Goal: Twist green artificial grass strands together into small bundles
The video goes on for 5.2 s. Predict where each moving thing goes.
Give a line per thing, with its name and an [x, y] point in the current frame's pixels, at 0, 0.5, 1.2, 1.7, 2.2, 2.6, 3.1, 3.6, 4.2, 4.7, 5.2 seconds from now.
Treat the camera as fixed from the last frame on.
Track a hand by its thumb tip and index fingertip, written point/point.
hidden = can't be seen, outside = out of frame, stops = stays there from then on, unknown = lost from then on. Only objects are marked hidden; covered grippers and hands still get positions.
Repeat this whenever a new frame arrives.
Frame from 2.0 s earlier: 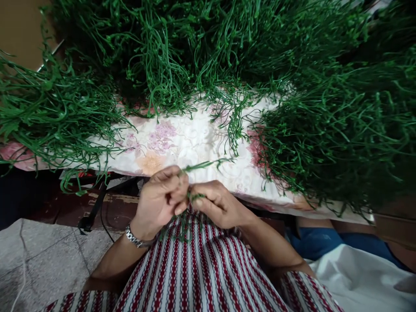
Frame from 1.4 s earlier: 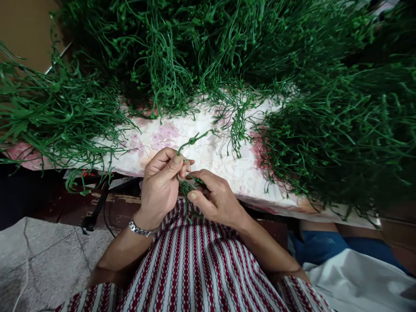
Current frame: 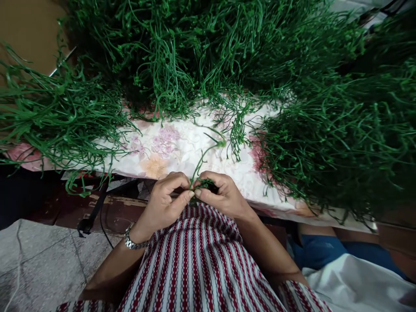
green stem with bud: [198, 165] [209, 172] [210, 167] [201, 175] [208, 172] [199, 233] [202, 167] [197, 157] [161, 148] [191, 143] [184, 147]
small bunch of green strand pieces: [207, 185] [210, 191] [216, 185] [208, 195] [214, 189] [223, 212] [211, 186] [211, 186] [194, 217] [222, 175] [200, 202]
left hand: [191, 191]/[188, 195] [193, 192]/[189, 201] [200, 191]/[197, 197] [190, 193]/[186, 199] [199, 191]/[194, 194] [197, 215]/[187, 222] [201, 183]/[192, 192] [206, 176]/[208, 181] [182, 152]/[178, 167] [200, 160]/[197, 171] [197, 162]/[193, 176]
right hand: [195, 190]/[197, 191] [206, 193]/[207, 194] [203, 191]/[203, 183] [210, 185]/[206, 188] [203, 193]/[202, 193] [217, 224]/[218, 225] [203, 186]/[203, 190] [199, 187]/[200, 188] [196, 204]/[196, 211] [209, 180]/[204, 173] [193, 205]/[193, 206]

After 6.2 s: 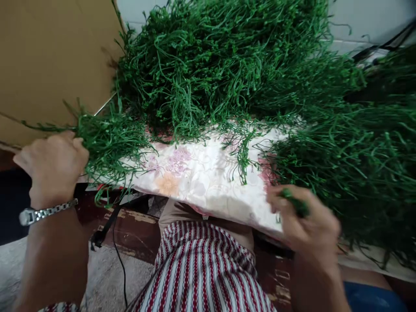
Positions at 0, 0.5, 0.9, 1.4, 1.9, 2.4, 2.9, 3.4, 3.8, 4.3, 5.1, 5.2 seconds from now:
tangled green branching sprig: [243, 158] [243, 158] [247, 161] [231, 197] [221, 208] [225, 215] [226, 216] [225, 216] [222, 215] [224, 215] [222, 212] [222, 211]

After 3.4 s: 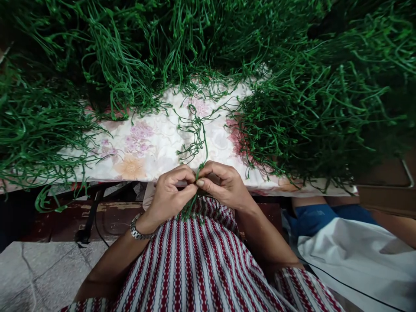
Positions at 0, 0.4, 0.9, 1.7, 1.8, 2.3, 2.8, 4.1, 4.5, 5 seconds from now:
tangled green branching sprig: [196, 183] [193, 182] [195, 182] [192, 180] [192, 179] [188, 173] [190, 183] [179, 168] [174, 169] [178, 174]
left hand: [194, 184]/[192, 188] [190, 183]/[190, 187] [193, 179]/[191, 182] [189, 178]/[188, 181] [190, 178]/[190, 180] [194, 173]/[191, 180] [196, 186]/[189, 196] [180, 164]/[178, 154] [169, 168]/[171, 168] [175, 173]/[177, 177]
right hand: [198, 182]/[198, 180] [203, 180]/[197, 182] [197, 179]/[197, 176] [199, 180]/[200, 177] [200, 181]/[200, 176] [205, 175]/[194, 169] [198, 190]/[204, 195] [188, 168]/[180, 169] [182, 169]/[175, 162] [182, 172]/[180, 174]

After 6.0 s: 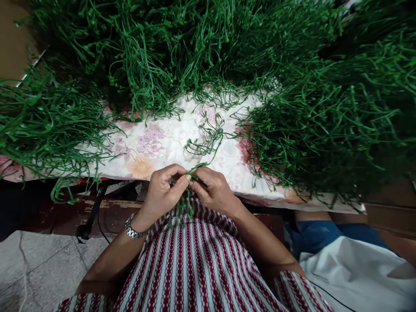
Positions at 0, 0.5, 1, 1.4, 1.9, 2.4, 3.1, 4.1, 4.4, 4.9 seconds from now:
tangled green branching sprig: [189, 182] [185, 184] [189, 183] [191, 182] [194, 176] [195, 170] [187, 166] [206, 160] [203, 167] [208, 173]
left hand: [189, 175]/[185, 183] [192, 164]/[182, 176] [201, 161]/[189, 173] [201, 160]/[188, 172] [201, 167]/[196, 179] [200, 157]/[193, 169] [190, 147]/[187, 158] [206, 164]/[210, 162] [203, 172]/[203, 176] [209, 179]/[208, 186]
right hand: [189, 181]/[195, 186] [189, 182]/[196, 191] [196, 181]/[201, 190] [196, 180]/[203, 189] [199, 175]/[199, 185] [202, 174]/[204, 184] [284, 147]/[285, 147] [207, 168]/[208, 167] [207, 174]/[208, 179] [219, 180]/[213, 183]

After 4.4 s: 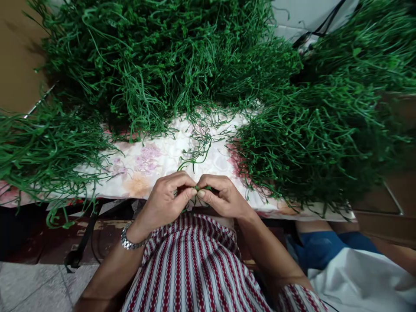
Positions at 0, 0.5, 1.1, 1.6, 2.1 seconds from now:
tangled green branching sprig: [194, 185] [199, 191] [194, 186] [192, 201] [192, 194]
left hand: [195, 189]/[195, 194] [200, 196]/[200, 203] [201, 209]/[199, 222] [203, 250]/[199, 267] [188, 217]/[183, 230]
right hand: [198, 192]/[200, 196] [210, 197]/[205, 200] [213, 212]/[216, 218] [219, 250]/[223, 253] [237, 214]/[239, 223]

